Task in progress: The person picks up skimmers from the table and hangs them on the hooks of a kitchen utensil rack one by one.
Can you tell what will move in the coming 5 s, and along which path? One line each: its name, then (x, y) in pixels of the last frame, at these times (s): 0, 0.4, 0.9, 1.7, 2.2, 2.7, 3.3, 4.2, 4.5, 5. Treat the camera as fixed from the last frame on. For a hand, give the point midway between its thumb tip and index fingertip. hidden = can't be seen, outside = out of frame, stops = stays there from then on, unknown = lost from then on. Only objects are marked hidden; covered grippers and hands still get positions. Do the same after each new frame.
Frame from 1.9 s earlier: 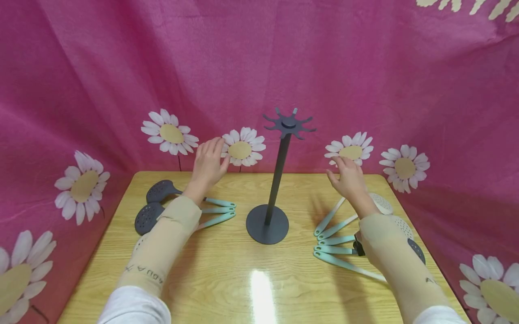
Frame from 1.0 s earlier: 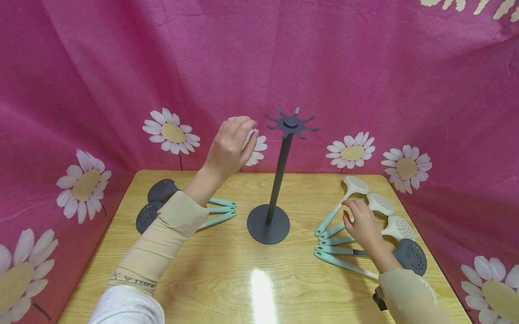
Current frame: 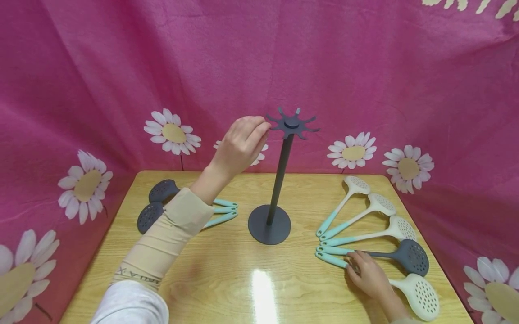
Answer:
white skimmer with mint handle: (391, 282) (390, 282) (389, 281) (389, 251) (377, 208) (358, 179) (343, 160) (331, 163) (321, 165) (308, 168)
right hand: (345, 257) (343, 262) (345, 261) (363, 230) (360, 190) (344, 162) (337, 146) (324, 147) (315, 149) (306, 153)

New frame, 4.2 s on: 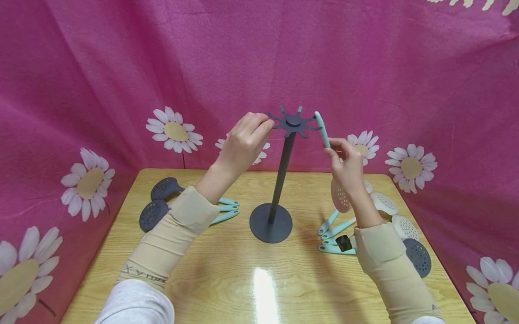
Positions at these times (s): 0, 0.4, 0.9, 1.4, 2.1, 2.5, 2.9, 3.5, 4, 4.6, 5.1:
white skimmer with mint handle: (333, 162) (323, 164) (310, 168) (302, 168) (297, 168) stops
right hand: (326, 145) (317, 148) (308, 151) (303, 151) (299, 152) (299, 152) (300, 155) (308, 171) (322, 193) (339, 219) (345, 235)

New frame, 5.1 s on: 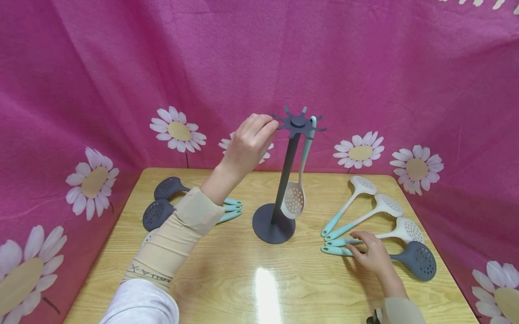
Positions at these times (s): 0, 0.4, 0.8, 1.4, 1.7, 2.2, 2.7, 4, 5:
dark gray skimmer with mint handle: (391, 257) (389, 256) (387, 256) (385, 256) (385, 256) (386, 254) (387, 250) (370, 214) (342, 187)
right hand: (348, 237) (348, 245) (346, 249) (347, 248) (347, 248) (349, 245) (353, 240) (353, 201) (340, 169)

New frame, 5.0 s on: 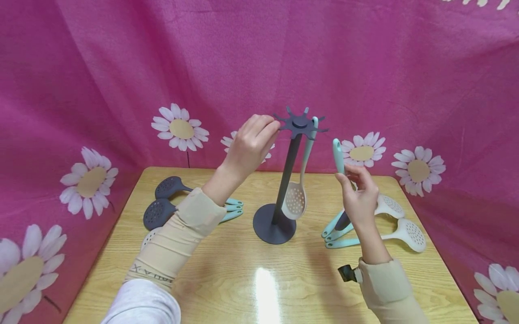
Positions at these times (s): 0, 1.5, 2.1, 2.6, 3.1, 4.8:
dark gray skimmer with mint handle: (342, 187) (328, 175) (319, 175) (311, 175) stops
right hand: (340, 170) (325, 157) (318, 157) (313, 158) (312, 159) (350, 195)

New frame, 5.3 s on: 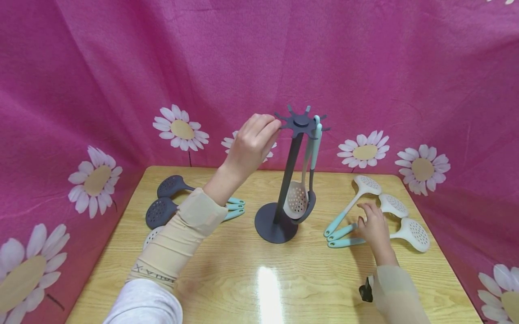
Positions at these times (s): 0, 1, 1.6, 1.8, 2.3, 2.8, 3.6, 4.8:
white skimmer with mint handle: (391, 236) (391, 236) (385, 237) (385, 236) (385, 237) (386, 235) (393, 225) (366, 208)
right hand: (358, 209) (353, 231) (351, 238) (352, 239) (352, 239) (352, 236) (365, 217) (363, 186)

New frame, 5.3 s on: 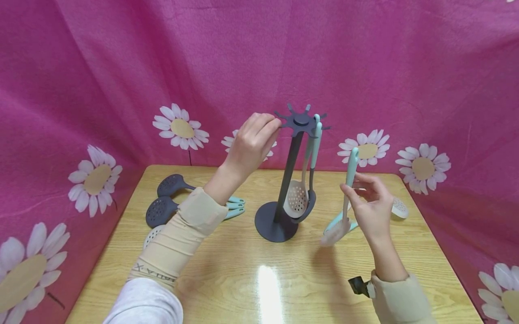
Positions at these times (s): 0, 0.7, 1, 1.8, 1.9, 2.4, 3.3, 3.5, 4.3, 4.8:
white skimmer with mint handle: (346, 200) (322, 191) (316, 191) (305, 186) stops
left hand: (284, 127) (283, 127) (283, 127) (283, 127) (283, 127) (283, 127) (280, 132) (274, 144) (268, 202) (265, 213)
right hand: (347, 180) (323, 172) (317, 171) (306, 168) (306, 167) (304, 167) (324, 172) (338, 180) (295, 222) (285, 226)

